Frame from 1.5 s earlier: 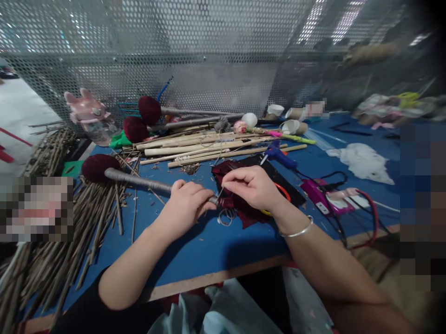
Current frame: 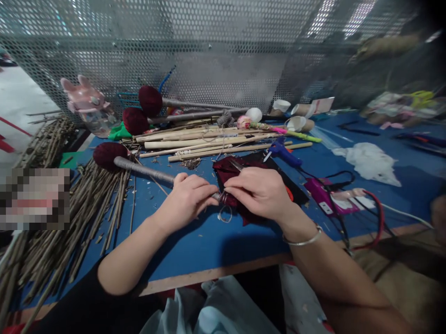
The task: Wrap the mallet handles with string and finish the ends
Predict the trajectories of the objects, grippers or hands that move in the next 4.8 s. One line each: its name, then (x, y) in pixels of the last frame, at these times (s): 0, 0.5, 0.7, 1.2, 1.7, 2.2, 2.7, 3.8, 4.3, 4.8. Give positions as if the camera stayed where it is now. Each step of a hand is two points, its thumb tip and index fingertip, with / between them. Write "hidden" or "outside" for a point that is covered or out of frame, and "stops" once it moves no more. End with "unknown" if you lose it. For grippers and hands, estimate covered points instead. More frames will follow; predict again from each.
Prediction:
gray string: (223, 193) (224, 197) (223, 196) (225, 208) (220, 205) (218, 194) (220, 198) (220, 196) (217, 208) (211, 201)
right hand: (230, 190)/(224, 190) (224, 192)/(222, 196) (222, 203)/(225, 207) (241, 209)/(236, 214) (227, 210)/(226, 215) (220, 190)/(219, 195) (221, 195)/(221, 202) (222, 194)/(221, 195) (219, 215)/(213, 211) (214, 203)/(213, 205)

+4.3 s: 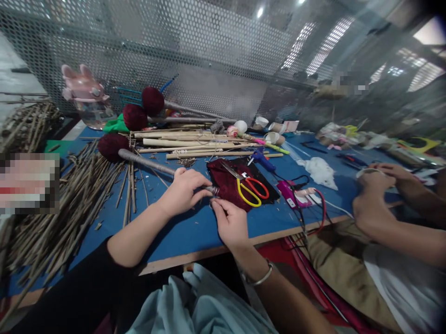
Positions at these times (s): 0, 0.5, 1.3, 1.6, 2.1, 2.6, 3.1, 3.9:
gray string: (213, 199) (209, 191) (216, 187) (218, 190) (219, 197) (217, 191) (214, 200) (216, 192)
right hand: (214, 204)/(209, 201) (213, 192)/(210, 195) (217, 183)/(215, 185) (212, 192)/(212, 196) (226, 201)/(221, 203) (217, 188)/(216, 190) (217, 210)/(209, 211) (219, 190)/(216, 192)

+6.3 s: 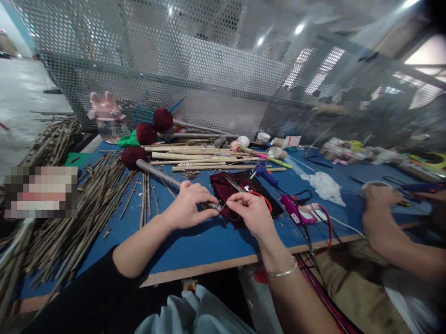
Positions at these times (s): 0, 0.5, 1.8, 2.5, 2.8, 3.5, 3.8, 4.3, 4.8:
gray string: (224, 206) (219, 204) (224, 197) (220, 193) (221, 188) (216, 203) (222, 196) (218, 194) (218, 200)
left hand: (219, 213)/(218, 205) (219, 199)/(223, 195) (219, 208)/(216, 197) (222, 210)/(214, 203) (215, 198)/(215, 192) (214, 200)/(218, 197) (215, 202)/(218, 199) (214, 198)/(220, 194) (215, 196)/(219, 192)
right hand: (227, 202)/(227, 203) (220, 210)/(215, 209) (229, 187)/(227, 192) (223, 184)/(218, 186) (227, 182)/(223, 185) (218, 205)/(220, 215) (227, 189)/(227, 198) (216, 193)/(216, 199) (222, 203)/(219, 210)

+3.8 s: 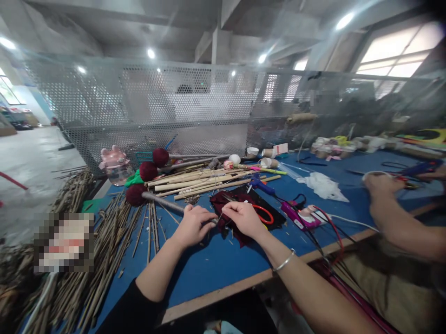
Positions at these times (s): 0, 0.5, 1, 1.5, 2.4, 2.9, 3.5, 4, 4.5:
gray string: (220, 216) (218, 215) (217, 221) (214, 215) (217, 175) (214, 155) (223, 199) (211, 202) (214, 206)
left hand: (216, 224)/(218, 220) (214, 220)/(219, 215) (215, 217)/(218, 213) (216, 224)/(216, 217) (226, 234)/(225, 229) (226, 234)/(223, 229) (225, 234)/(222, 229) (225, 231)/(221, 228) (214, 214)/(212, 210)
right hand: (224, 209)/(226, 217) (216, 214)/(217, 220) (221, 223)/(221, 230) (218, 210)/(215, 215) (200, 115)/(200, 119) (183, 53)/(176, 61) (227, 172)/(224, 167) (202, 176)/(195, 171) (218, 204)/(218, 208)

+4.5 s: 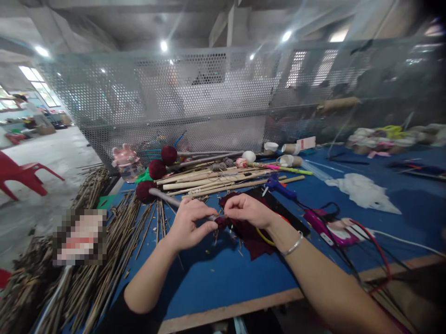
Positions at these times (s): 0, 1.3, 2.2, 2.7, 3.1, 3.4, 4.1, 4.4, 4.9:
gray string: (220, 214) (218, 218) (218, 236) (220, 223) (220, 224) (218, 223) (212, 235) (219, 223) (221, 219)
left hand: (219, 225)/(219, 218) (215, 230)/(217, 224) (218, 230)/(222, 224) (218, 233)/(221, 226) (216, 234)/(219, 228) (218, 236)/(218, 227) (217, 224)/(221, 217) (217, 225)/(221, 218) (219, 231)/(219, 222)
right hand: (224, 213)/(226, 216) (219, 207)/(220, 212) (221, 242)/(219, 249) (223, 221)/(224, 229) (220, 222)/(220, 226) (220, 221)/(218, 224) (214, 238)/(212, 246) (221, 222)/(218, 228) (221, 214)/(221, 218)

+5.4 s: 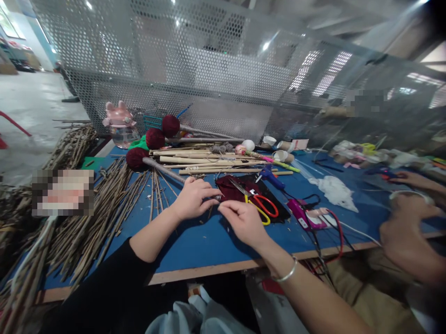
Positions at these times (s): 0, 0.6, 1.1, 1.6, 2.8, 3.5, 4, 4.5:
gray-handled mallet with burgundy head: (173, 176) (174, 178) (176, 178) (177, 176) (178, 179) (178, 183) stops
gray string: (220, 203) (222, 200) (223, 198) (217, 196) (231, 192) (273, 142) (230, 187) (220, 178)
left hand: (219, 201)/(221, 195) (222, 207)/(217, 201) (222, 207)/(218, 200) (214, 200)/(219, 194) (218, 207)/(220, 202) (216, 213)/(219, 210) (217, 216)/(220, 212) (216, 219)/(219, 214)
right hand: (220, 209)/(217, 216) (226, 198)/(229, 195) (227, 197)/(227, 193) (214, 198)/(214, 201) (237, 181)/(240, 185) outside (232, 147)/(231, 152) (207, 134)/(208, 133)

